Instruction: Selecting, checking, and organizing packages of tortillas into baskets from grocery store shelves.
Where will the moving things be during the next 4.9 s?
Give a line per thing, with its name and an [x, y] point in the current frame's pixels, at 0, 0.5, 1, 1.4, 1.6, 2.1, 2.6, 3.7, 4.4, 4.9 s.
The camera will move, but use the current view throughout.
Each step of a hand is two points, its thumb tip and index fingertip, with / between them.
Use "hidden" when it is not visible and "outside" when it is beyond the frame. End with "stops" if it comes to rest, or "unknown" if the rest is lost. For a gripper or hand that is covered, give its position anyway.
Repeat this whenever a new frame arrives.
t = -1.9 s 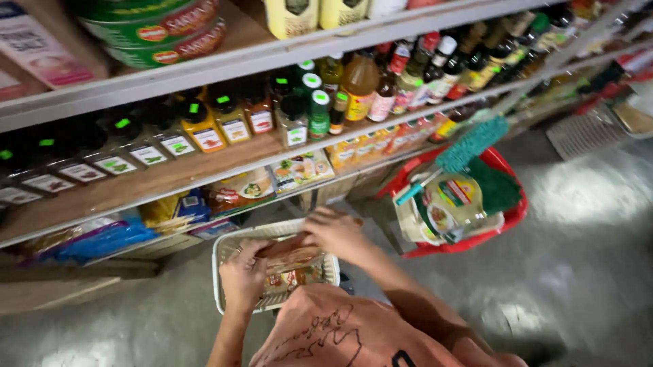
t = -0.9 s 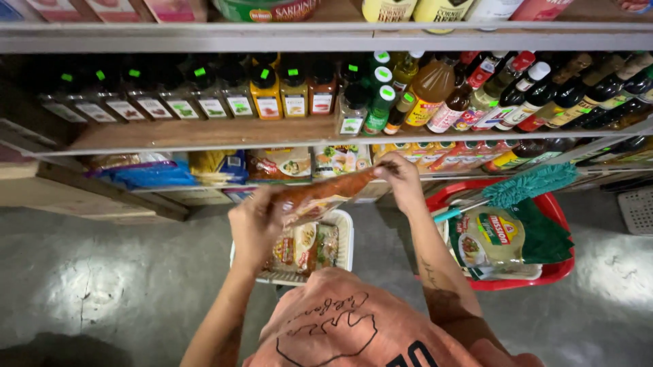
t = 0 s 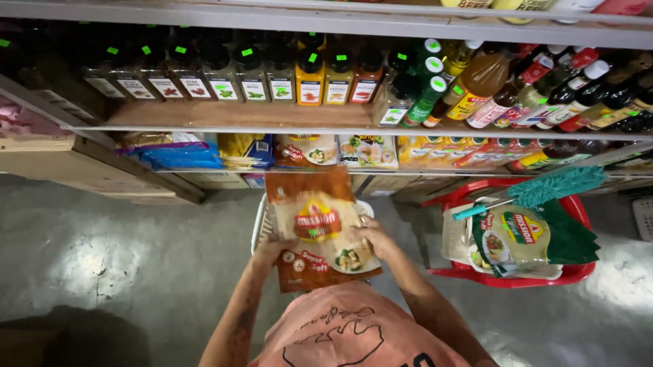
brown Mission tortilla pack: [317, 228] [326, 236] [324, 176] [313, 156] [313, 155] [314, 155] [310, 155] [306, 149] stops
brown Mission wraps pack: [392, 242] [392, 242] [392, 242] [392, 242] [392, 242] [392, 242] [392, 242] [301, 233] [323, 248] [349, 192]
left hand: [296, 241]/[298, 237] [306, 242]/[304, 231] [311, 196]/[308, 191] [290, 154]/[290, 153] [286, 160]/[287, 161] [283, 156]/[284, 158] [281, 158]/[281, 162] [303, 252]/[304, 252] [309, 255]/[310, 247] [308, 202]/[308, 195]
right hand: [351, 229]/[350, 217] [366, 255]/[363, 240] [351, 198]/[352, 184] [336, 157]/[339, 150] [338, 157]/[345, 144] [342, 149]/[347, 144] [337, 151]/[347, 143] [316, 250]/[315, 251] [386, 230]/[373, 224] [394, 176]/[393, 171]

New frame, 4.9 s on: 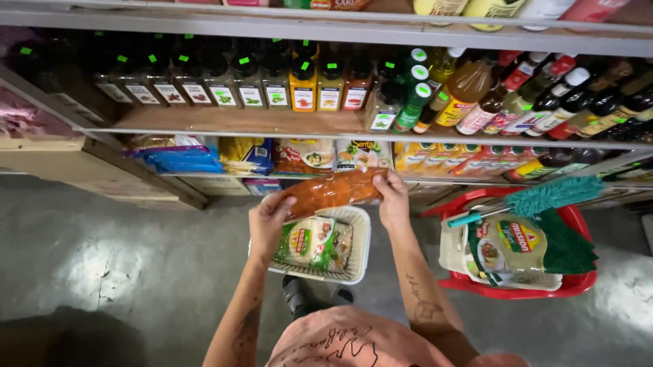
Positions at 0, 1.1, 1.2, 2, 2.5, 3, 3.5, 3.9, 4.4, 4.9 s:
brown Mission wraps pack: [332, 192] [330, 250] [331, 247] [338, 234] [350, 220] [333, 235] [329, 256] [325, 223] [312, 168] [306, 164]
left hand: [290, 199]/[291, 194] [321, 242]/[317, 241] [325, 240]/[316, 239] [326, 242]/[314, 235] [337, 224]/[333, 216] [314, 250]/[308, 252] [305, 257]/[302, 257] [314, 261]/[315, 254] [287, 162]/[288, 162] [276, 166]/[277, 169]
right hand: [376, 178]/[375, 174] [344, 235]/[345, 230] [350, 232]/[349, 224] [380, 215]/[374, 209] [355, 230]/[351, 216] [365, 246]/[364, 236] [368, 262]/[367, 251] [364, 253]/[366, 238] [334, 171]/[342, 158] [330, 163]/[336, 152]

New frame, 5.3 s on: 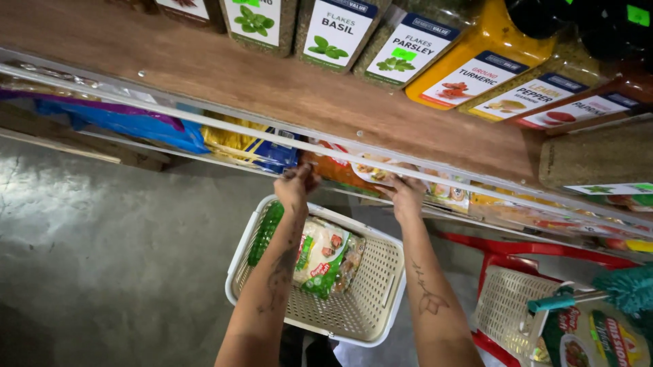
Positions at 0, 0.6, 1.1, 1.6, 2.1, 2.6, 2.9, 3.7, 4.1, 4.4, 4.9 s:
brown Mission wraps pack: [349, 170] [346, 167] [354, 150] stops
light green Mission wraps pack: [313, 254] [313, 254] [305, 245] [307, 240] [319, 256] outside outside outside outside outside outside
left hand: [306, 165]/[306, 169] [292, 167]/[294, 173] [314, 279]/[315, 284] [314, 278]/[317, 278] [304, 286]/[288, 281] outside outside outside outside outside outside
right hand: [391, 176]/[399, 165] [385, 188]/[399, 184] [333, 270]/[335, 267] [333, 267]/[339, 258] [334, 281]/[331, 274] [480, 364]/[454, 346] [525, 327]/[524, 310] outside outside outside outside

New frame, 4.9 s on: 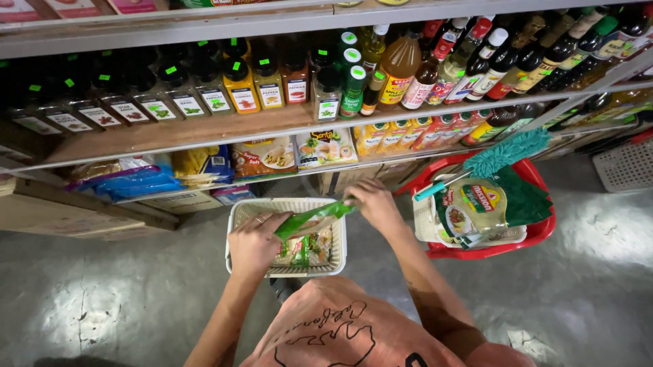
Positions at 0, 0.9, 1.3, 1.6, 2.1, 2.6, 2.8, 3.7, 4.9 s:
light green Mission wraps pack: [312, 219] [310, 232] [308, 241] [297, 228] [280, 219] [273, 193] [281, 181] [332, 136] [304, 137]
left hand: [269, 231]/[285, 213] [285, 239]/[283, 224] [275, 239]/[282, 241] [269, 243]/[276, 242] [250, 227]/[257, 226] [263, 193]/[282, 191] [276, 182]/[294, 178] [290, 135]/[283, 128] [270, 140]/[263, 115]
right hand: [350, 201]/[349, 197] [343, 226]/[340, 218] [343, 233]/[341, 230] [326, 219]/[325, 214] [319, 222]/[316, 220] [267, 215]/[269, 180] [283, 173]/[294, 139] [384, 127]/[387, 120] [364, 122]/[360, 112]

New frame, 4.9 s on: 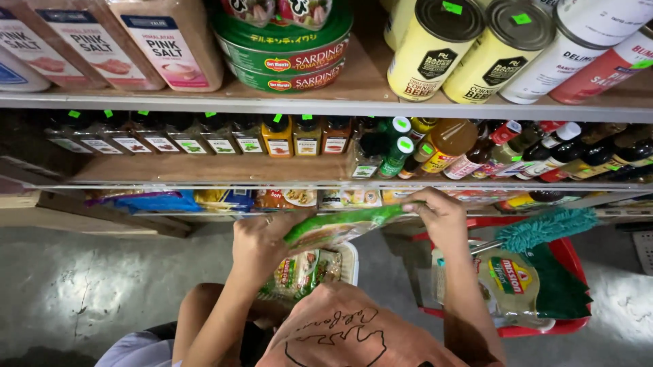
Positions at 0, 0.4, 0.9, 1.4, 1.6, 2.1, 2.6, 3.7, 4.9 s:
light green Mission wraps pack: [342, 226] [351, 217] [360, 202] [339, 217] [298, 242] [301, 248] [366, 208] [369, 209] [348, 226]
left hand: [307, 235]/[305, 212] [303, 208]/[324, 193] [317, 245]/[325, 216] [301, 229]/[295, 216] [317, 247]/[299, 218] [312, 242]/[304, 227] [325, 230]/[325, 233] [341, 212]/[341, 203] [316, 222]/[331, 207]
right hand: [407, 209]/[405, 199] [372, 221]/[371, 213] [396, 217]/[399, 212] [379, 245]/[377, 239] [340, 264]/[336, 261] [339, 320]/[315, 256] [398, 235]/[395, 230] [408, 187]/[415, 173] [366, 214]/[372, 205]

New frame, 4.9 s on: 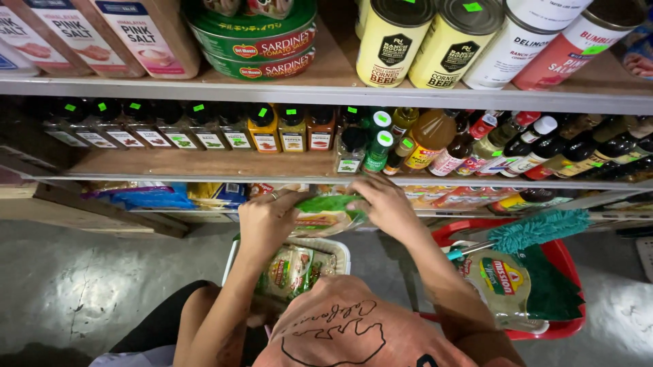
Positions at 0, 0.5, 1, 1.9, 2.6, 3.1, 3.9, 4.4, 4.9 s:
light green Mission wraps pack: [326, 212] [318, 206] [318, 201] [342, 213] [341, 209] [341, 197] [361, 190] [350, 218] [355, 252]
left hand: [293, 206]/[306, 191] [273, 202]/[289, 183] [280, 192]/[278, 181] [330, 205]/[320, 196] [342, 196]/[330, 193] [339, 205]/[326, 187] [307, 175]/[301, 177] [340, 233]/[335, 206] [327, 273]/[327, 259]
right hand: [347, 202]/[353, 193] [373, 194]/[367, 183] [382, 181]/[382, 174] [370, 193]/[372, 185] [356, 181]/[363, 184] [357, 186]/[359, 182] [432, 167]/[436, 163] [358, 212]/[351, 209] [381, 229]/[378, 215]

